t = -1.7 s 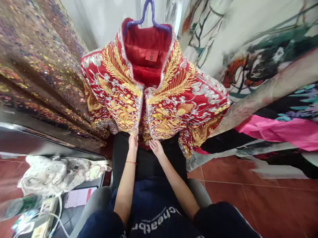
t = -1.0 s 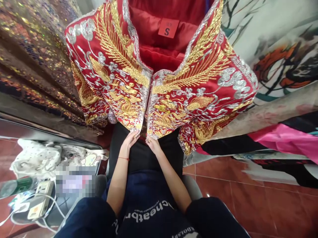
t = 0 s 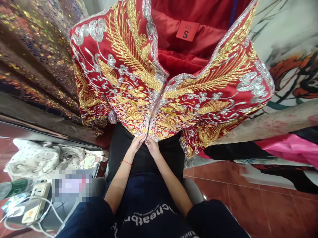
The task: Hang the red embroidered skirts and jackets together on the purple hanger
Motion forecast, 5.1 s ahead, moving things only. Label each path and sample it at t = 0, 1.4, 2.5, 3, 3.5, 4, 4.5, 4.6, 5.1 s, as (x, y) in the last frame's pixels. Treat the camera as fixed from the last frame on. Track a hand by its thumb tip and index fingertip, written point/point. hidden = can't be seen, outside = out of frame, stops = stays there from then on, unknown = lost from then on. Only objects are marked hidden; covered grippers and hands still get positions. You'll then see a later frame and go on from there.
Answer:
red and gold embroidered jacket: (159, 96) (159, 93) (160, 93) (160, 94) (159, 94) (160, 94) (155, 91) (152, 90) (165, 86)
left hand: (146, 134)/(146, 133) (145, 132)/(144, 133) (145, 135)/(144, 135) (145, 134)/(143, 132) (146, 131)/(142, 134) (147, 126)/(149, 124) (148, 123)/(149, 121) (147, 123)/(148, 121) (148, 85)/(155, 59)
right hand: (147, 138)/(149, 135) (146, 132)/(148, 134) (145, 132)/(145, 136) (150, 123)/(148, 126) (147, 126)/(145, 128) (150, 116)/(146, 119) (160, 90)/(153, 96) (157, 90)/(150, 94) (151, 88)/(146, 92)

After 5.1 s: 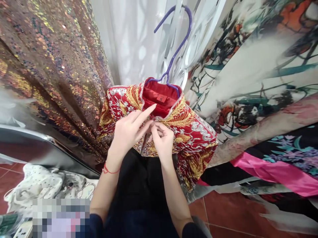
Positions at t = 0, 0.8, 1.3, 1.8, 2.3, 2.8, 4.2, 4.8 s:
red and gold embroidered jacket: (159, 122) (156, 130) (153, 125) (155, 128) (154, 125) (153, 125) (159, 125) (161, 126)
left hand: (149, 122)/(153, 110) (129, 95)/(128, 92) (120, 88)/(119, 96) (127, 112)/(112, 122) (127, 113)/(113, 122) (127, 114)/(114, 123) (142, 149)/(138, 149) (138, 151)/(138, 154)
right hand: (151, 123)/(148, 125) (193, 123)/(197, 120) (183, 110)/(192, 121) (184, 116)/(190, 114) (152, 122)/(153, 128) (157, 119)/(152, 129) (141, 151)/(140, 154) (140, 156)/(140, 156)

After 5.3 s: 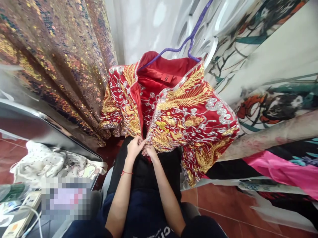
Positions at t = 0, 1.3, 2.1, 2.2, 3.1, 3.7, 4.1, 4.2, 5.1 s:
red and gold embroidered jacket: (166, 119) (171, 117) (172, 118) (172, 119) (187, 135) (236, 178) outside outside (176, 237)
red embroidered drawstring skirt: (149, 106) (149, 106) (149, 106) (149, 106) (146, 125) (153, 130) (174, 138) stops
left hand: (145, 141)/(142, 143) (119, 110)/(117, 118) (120, 67)/(95, 41) unknown
right hand: (141, 145)/(141, 146) (190, 92)/(202, 84) (191, 95)/(194, 95) (194, 93)/(195, 95) (214, 109)/(208, 110) outside/(304, 192) outside outside (246, 237)/outside

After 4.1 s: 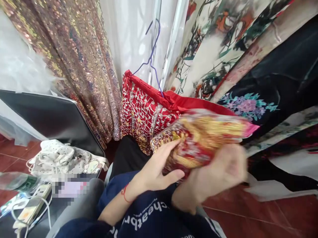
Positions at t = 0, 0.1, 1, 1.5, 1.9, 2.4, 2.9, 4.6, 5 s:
red and gold embroidered jacket: (199, 139) (166, 134) (155, 150) (134, 171) (123, 164) (102, 118) (56, 109) (72, 120) (74, 118)
left hand: (182, 175)/(178, 143) (167, 157)/(163, 139) (132, 143)/(133, 135) (102, 117)/(105, 113) (113, 112)/(114, 103) (70, 104)/(71, 98) outside/(10, 114) unknown
right hand: (197, 152)/(189, 138) (170, 156)/(159, 142) (190, 146)/(186, 145) (156, 183)/(137, 194) unknown

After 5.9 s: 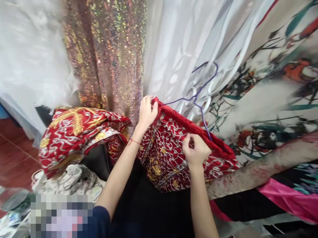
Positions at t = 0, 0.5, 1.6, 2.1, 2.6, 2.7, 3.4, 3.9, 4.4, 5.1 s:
red embroidered drawstring skirt: (174, 149) (182, 148) (185, 151) (184, 154) (184, 152) (183, 152) (181, 150) (184, 150) stops
left hand: (155, 104)/(156, 99) (162, 115)/(159, 124) (158, 129)/(163, 120) (155, 129)/(162, 119) (161, 128)/(162, 120) (162, 127)/(161, 122) (165, 127)/(161, 124) (168, 123)/(161, 123) (167, 126)/(161, 123) (169, 118)/(159, 126)
right hand: (190, 135)/(187, 137) (161, 133)/(161, 130) (176, 145)/(175, 144) (167, 139)/(162, 147) (167, 151)/(168, 158) (166, 145)/(165, 149) (147, 159)/(150, 173) (153, 160)/(151, 151) (161, 155)/(151, 161) (163, 146)/(160, 145)

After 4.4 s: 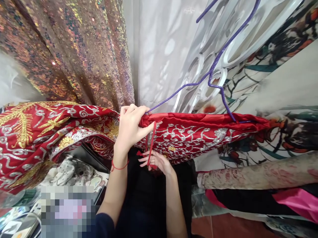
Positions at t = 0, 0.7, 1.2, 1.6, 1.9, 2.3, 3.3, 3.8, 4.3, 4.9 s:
red embroidered drawstring skirt: (184, 138) (186, 138) (185, 138) (185, 138) (185, 136) (185, 137) (181, 142) (177, 143) (177, 146) (185, 187)
left hand: (157, 121)/(150, 117) (158, 112)/(147, 122) (162, 120)/(147, 122) (161, 116)/(145, 121) (164, 117)/(146, 121) (165, 118)/(148, 121) (126, 105)/(128, 99) (118, 101)/(121, 103) (119, 107)/(122, 104) (170, 168)/(156, 139)
right hand: (154, 152)/(144, 159) (154, 145)/(151, 143) (150, 130)/(151, 130) (150, 137)/(148, 144) (148, 152)/(147, 158) (150, 150)/(150, 159) (233, 135)/(231, 127) (242, 139)/(239, 135) (245, 141)/(241, 136) (244, 193)/(238, 188)

